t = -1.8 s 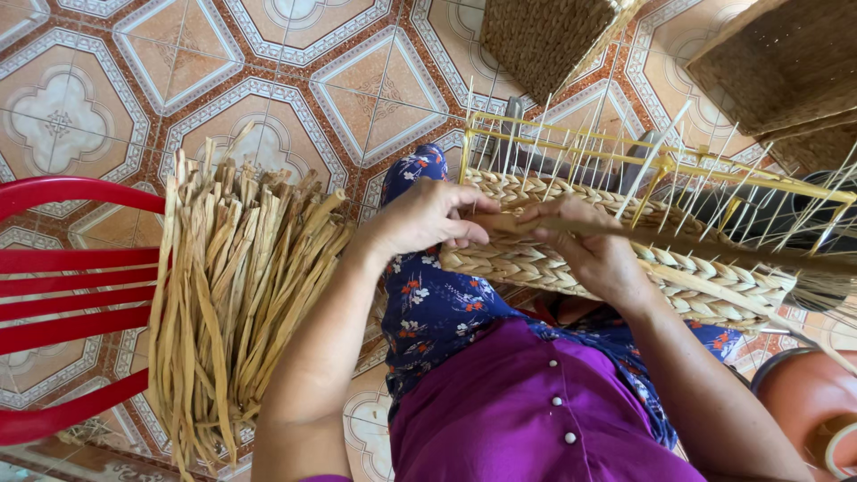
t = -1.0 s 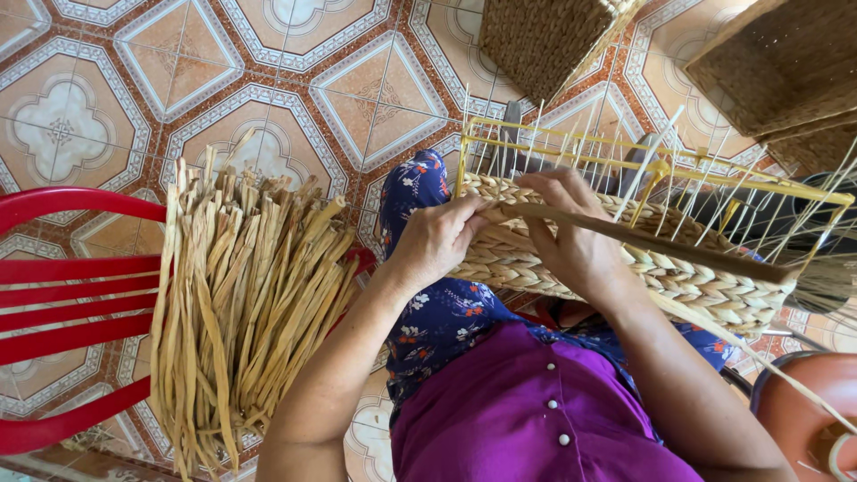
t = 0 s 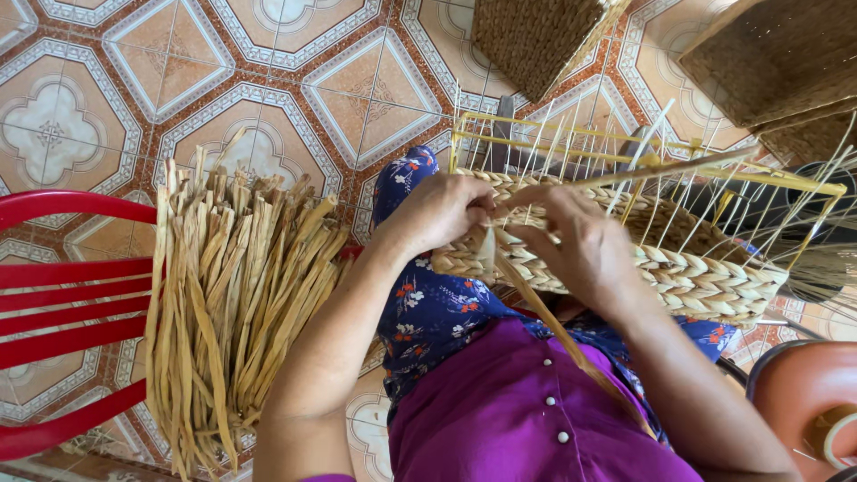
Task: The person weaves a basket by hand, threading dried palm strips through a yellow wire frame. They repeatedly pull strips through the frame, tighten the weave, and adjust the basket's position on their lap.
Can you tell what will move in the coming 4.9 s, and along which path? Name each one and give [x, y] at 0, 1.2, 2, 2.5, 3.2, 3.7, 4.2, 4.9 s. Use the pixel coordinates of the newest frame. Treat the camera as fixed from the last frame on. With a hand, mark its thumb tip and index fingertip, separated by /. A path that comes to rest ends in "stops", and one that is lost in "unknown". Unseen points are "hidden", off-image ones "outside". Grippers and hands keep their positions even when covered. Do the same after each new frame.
long tapered dried palm strip: [569, 341] [682, 273] [664, 138] [687, 275] [695, 260] [652, 309] [599, 247] [684, 218]
shorter thick brown palm strip: [623, 177] [636, 238] [595, 274] [550, 252] [558, 222] [606, 202] [578, 262] [560, 252]
left hand: [487, 213]/[486, 212] [502, 216]/[507, 213] [495, 207]/[499, 203] [514, 212]/[519, 209] [528, 216]/[520, 215] [517, 216]/[521, 217] [523, 205]/[521, 207] [538, 221]/[540, 211]
right hand: [518, 238]/[523, 214] [522, 218]/[525, 209] [568, 200]/[557, 201] [548, 240]/[560, 237] [568, 231]/[565, 219] [539, 243]/[537, 235] [595, 250]/[614, 246] [587, 242]/[573, 226]

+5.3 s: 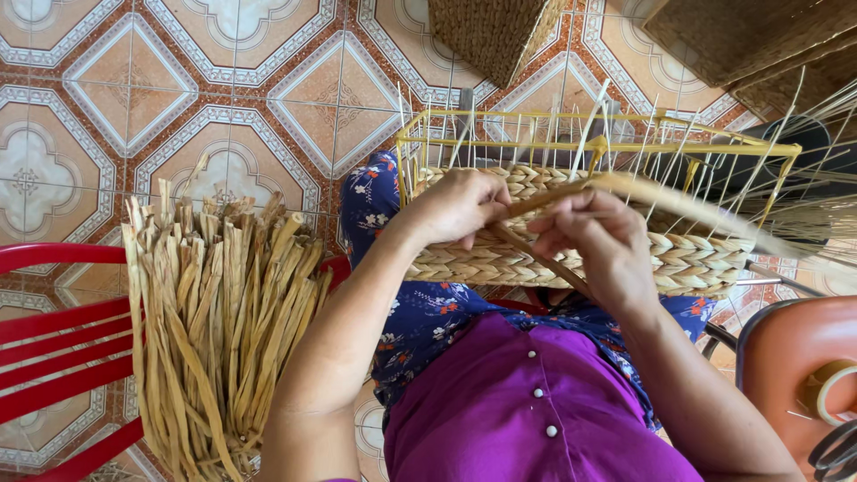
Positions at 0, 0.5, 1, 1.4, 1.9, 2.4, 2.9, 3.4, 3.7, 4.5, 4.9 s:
long tapered dried palm strip: [649, 191] [669, 284] [709, 286] [662, 322] [628, 304] [642, 283] [712, 210] [699, 248] [673, 283] [675, 294] [702, 287]
shorter thick brown palm strip: [549, 264] [581, 283] [589, 245] [557, 138] [577, 229] [605, 226] [587, 266] [580, 282] [573, 279] [581, 275] [588, 225]
left hand: [501, 212]/[499, 217] [514, 208]/[521, 212] [522, 241]/[530, 218] [511, 207]/[512, 205] [528, 208]/[535, 210] [546, 240]/[552, 210] [545, 220]/[546, 206] [562, 224]/[574, 212] [558, 196]/[561, 209] [536, 189]/[541, 184] [564, 233]/[562, 213]
right hand: [567, 209]/[552, 204] [585, 251]/[587, 239] [580, 257]/[566, 240] [542, 206]/[546, 204] [592, 234]/[601, 230] [585, 261]/[592, 255] [568, 196]/[571, 192] [627, 236]/[646, 207] [659, 243]/[661, 231] [625, 263]/[638, 250] [623, 226]/[619, 214]

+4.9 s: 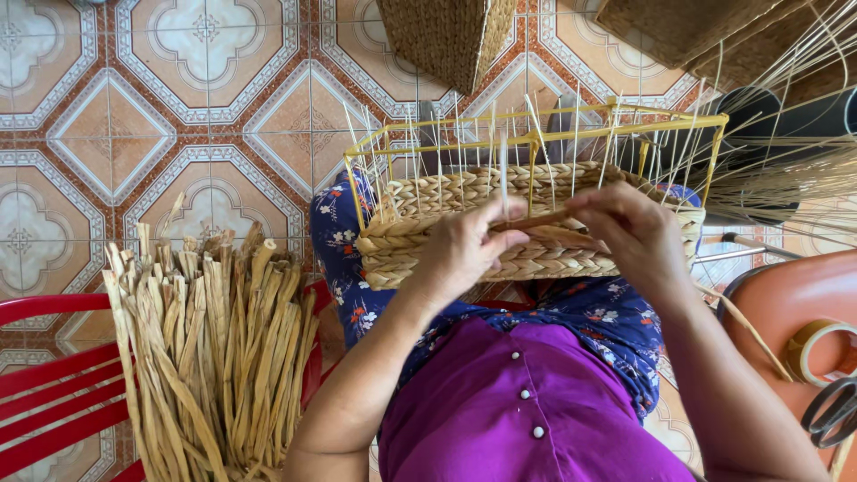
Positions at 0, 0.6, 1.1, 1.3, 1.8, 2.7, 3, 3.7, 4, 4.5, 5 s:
long tapered dried palm strip: [656, 268] [594, 268] [650, 319] [661, 312] [614, 241] [695, 227] [685, 239] [699, 299] [717, 305] [689, 290] [633, 265]
shorter thick brown palm strip: [542, 220] [542, 196] [566, 219] [570, 214] [583, 212] [563, 239] [565, 238] [578, 206] [587, 206] [590, 212] hidden
left hand: [521, 230]/[517, 211] [518, 208]/[521, 200] [517, 214]/[513, 212] [514, 212]/[507, 191] [533, 222]/[543, 205] [557, 214]/[561, 203] [549, 198]/[547, 192] [560, 208]/[563, 205] [562, 217]/[571, 213] [475, 272]/[446, 222] [452, 279]/[428, 198]
right hand: [574, 217]/[569, 206] [551, 197]/[553, 160] [577, 226]/[585, 222] [618, 220]/[613, 212] [630, 252]/[624, 240] [632, 236]/[646, 194] [620, 243]/[628, 209] [573, 223]/[572, 207] [597, 218]/[607, 203] [622, 241]/[632, 212] [638, 243]/[697, 187]

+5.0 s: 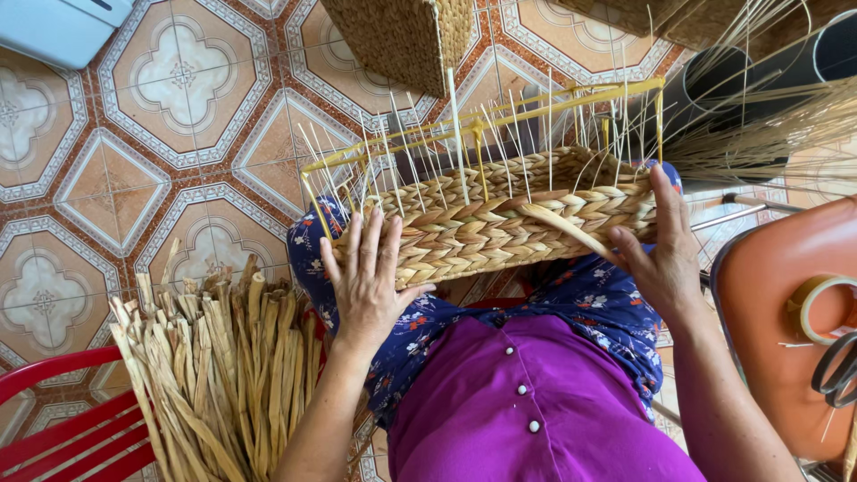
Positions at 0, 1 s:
woven basket with yellow wire frame: [489, 198] [436, 202]
long tapered dried palm strip: [609, 254] [589, 240]
left hand: [435, 291]/[393, 218] [525, 264]/[539, 221]
right hand: [612, 232]/[660, 168] outside

